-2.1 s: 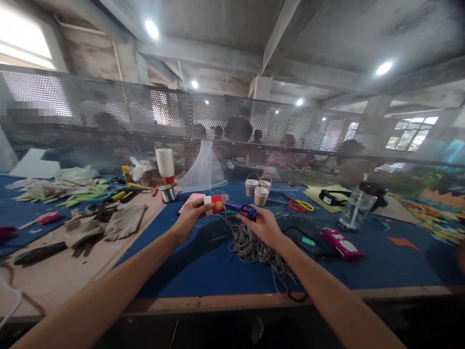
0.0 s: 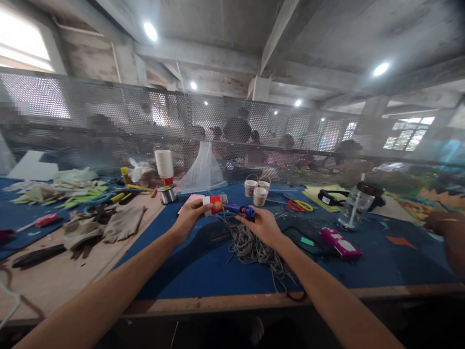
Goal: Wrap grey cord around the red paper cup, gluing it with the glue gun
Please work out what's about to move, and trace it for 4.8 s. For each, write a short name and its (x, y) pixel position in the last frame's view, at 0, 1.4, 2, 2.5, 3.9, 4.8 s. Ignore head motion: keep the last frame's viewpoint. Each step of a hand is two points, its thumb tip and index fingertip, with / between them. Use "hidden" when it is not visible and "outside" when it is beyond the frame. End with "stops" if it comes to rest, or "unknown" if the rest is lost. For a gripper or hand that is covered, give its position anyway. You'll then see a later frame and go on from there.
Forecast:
red paper cup: (215, 204) (216, 205) (217, 206) (217, 206) (221, 213) (222, 216)
blue glue gun: (243, 210) (250, 198) (263, 208) hidden (269, 215) (269, 215)
left hand: (211, 204)/(213, 202) (211, 204)/(212, 202) (212, 206)/(213, 203) (213, 206)/(214, 203) (218, 213)/(219, 211) (218, 216)/(219, 215)
right hand: (236, 217)/(243, 218) (246, 205)/(247, 210) (262, 209)/(268, 216) (248, 207)/(249, 208) (228, 208)/(229, 208) (229, 207)/(230, 208)

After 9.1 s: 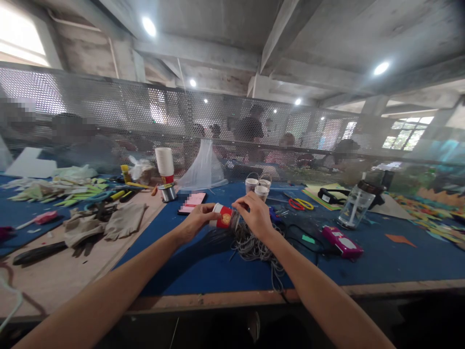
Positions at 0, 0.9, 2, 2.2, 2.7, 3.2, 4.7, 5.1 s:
red paper cup: (225, 217) (224, 217) (225, 217) (224, 217) (224, 217) (224, 216) (224, 211) (222, 207)
left hand: (221, 217)/(222, 214) (221, 216)/(222, 214) (221, 216)/(222, 214) (220, 216)/(222, 214) (220, 216)/(221, 213) (220, 216)/(222, 213) (219, 213)/(221, 209) (217, 208)/(220, 204)
right hand: (232, 204)/(233, 207) (232, 204)/(234, 206) (233, 204)/(234, 206) (233, 203)/(235, 206) (233, 203)/(235, 206) (233, 204)/(234, 206) (239, 197)/(237, 199) (227, 208)/(230, 199)

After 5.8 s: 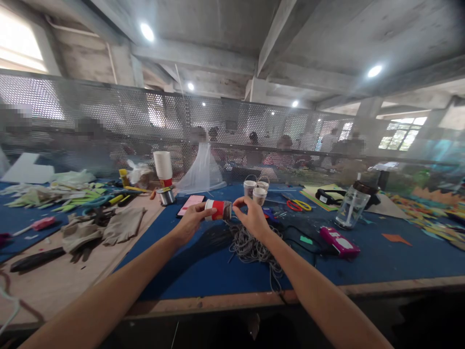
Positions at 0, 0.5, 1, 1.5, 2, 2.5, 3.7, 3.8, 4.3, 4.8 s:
blue glue gun: (267, 213) (267, 213) (265, 212) (263, 211) (255, 195) (252, 191) (245, 206) stops
right hand: (233, 208)/(232, 205) (235, 207)/(233, 206) (245, 196)/(243, 197) (265, 217)/(272, 220) (260, 202)/(260, 202) (251, 201)/(252, 198) (239, 214)/(241, 215) (238, 215)/(240, 213) stops

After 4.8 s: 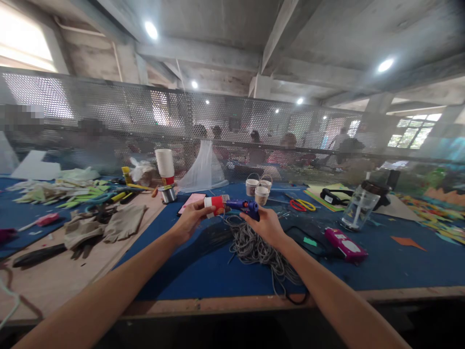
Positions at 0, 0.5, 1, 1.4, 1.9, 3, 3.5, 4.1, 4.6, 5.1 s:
blue glue gun: (246, 207) (246, 207) (245, 207) (245, 209) (245, 209) (245, 209) (252, 197) (265, 207) (270, 213) (270, 213)
grey cord: (256, 247) (256, 247) (256, 247) (256, 247) (256, 247) (256, 247) (256, 247) (256, 247) (254, 253) (245, 250)
right hand: (240, 214)/(243, 210) (240, 215)/(244, 211) (240, 215)/(244, 211) (240, 215)/(243, 211) (240, 216)/(243, 213) (240, 216)/(243, 214) (249, 203)/(250, 209) (264, 208)/(270, 212) (229, 214)/(231, 210) (228, 212)/(227, 213)

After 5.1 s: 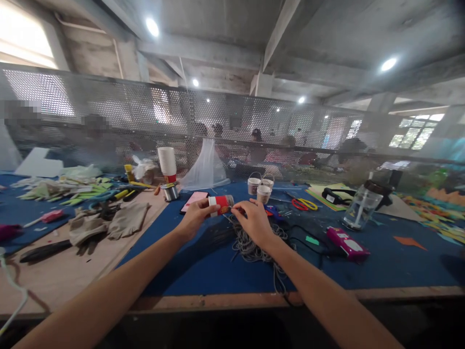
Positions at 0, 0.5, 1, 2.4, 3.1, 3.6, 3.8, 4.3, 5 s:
red paper cup: (221, 204) (226, 211) (227, 212) stops
left hand: (219, 206)/(220, 202) (224, 212)/(225, 208) (225, 214)/(226, 211) stops

